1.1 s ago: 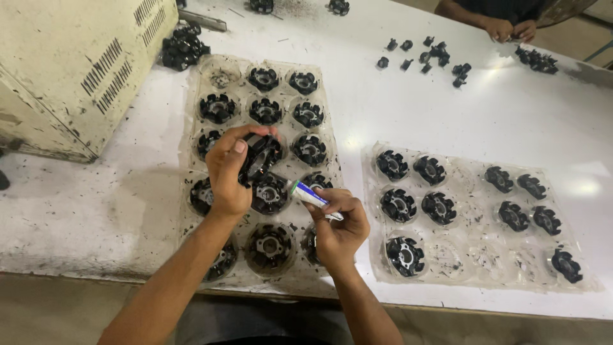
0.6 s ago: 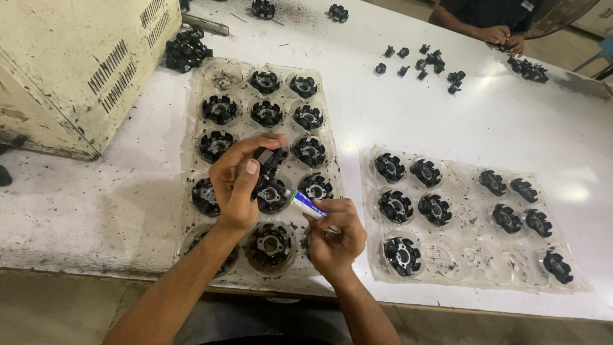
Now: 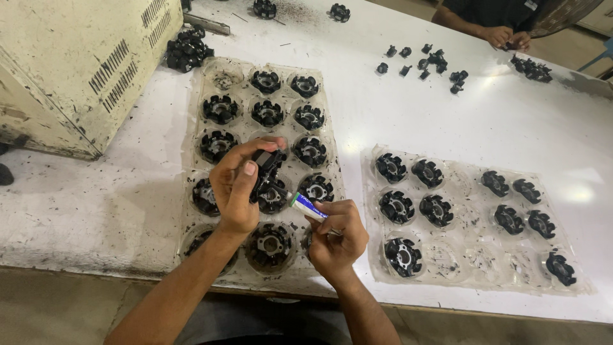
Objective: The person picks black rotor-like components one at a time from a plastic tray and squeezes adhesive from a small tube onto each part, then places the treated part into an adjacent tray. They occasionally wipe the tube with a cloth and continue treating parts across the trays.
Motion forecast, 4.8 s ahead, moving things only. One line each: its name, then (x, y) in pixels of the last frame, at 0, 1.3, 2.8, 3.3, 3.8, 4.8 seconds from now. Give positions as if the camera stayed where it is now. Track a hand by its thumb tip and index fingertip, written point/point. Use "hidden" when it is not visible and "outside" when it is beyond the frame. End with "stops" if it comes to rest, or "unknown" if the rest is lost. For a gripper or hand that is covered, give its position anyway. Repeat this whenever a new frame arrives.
small adhesive tube: (308, 207) (317, 222) (354, 202) (354, 206) (365, 195) (328, 193)
black rotor component: (264, 171) (264, 194) (233, 75) (226, 78) stops
black rotor component: (266, 81) (266, 81) (266, 81) (266, 81) (302, 89) (287, 153)
left hand: (253, 164)/(272, 147) (232, 180)/(259, 169) (218, 46)/(222, 48) (274, 93)/(260, 90) (299, 88)/(294, 92) (273, 139)/(295, 129)
right hand: (320, 222)/(325, 227) (318, 228)/(335, 243) (355, 208)/(369, 212) (355, 213)/(369, 218) (368, 203)/(377, 208) (330, 202)/(347, 209)

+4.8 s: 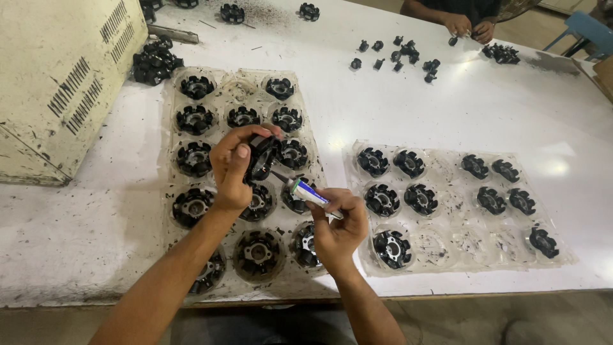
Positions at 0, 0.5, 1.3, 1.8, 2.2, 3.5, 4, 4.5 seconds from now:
small adhesive tube: (309, 194) (307, 201) (312, 203) (315, 214) (313, 216) (356, 204) (358, 210) (363, 210)
black rotor component: (262, 158) (264, 163) (260, 163) (256, 179) (255, 182) hidden (244, 85) (244, 85)
left hand: (245, 145)/(268, 133) (253, 160)/(274, 140) (238, 149)/(268, 135) (220, 166)/(250, 154) (222, 171)/(253, 162) unknown
right hand: (313, 203)/(330, 208) (310, 206)/(325, 217) (315, 208)/(333, 222) (313, 218)/(335, 234) (312, 221)/(333, 236) (354, 209)/(367, 215) (356, 216)/(370, 221) (361, 215)/(374, 224)

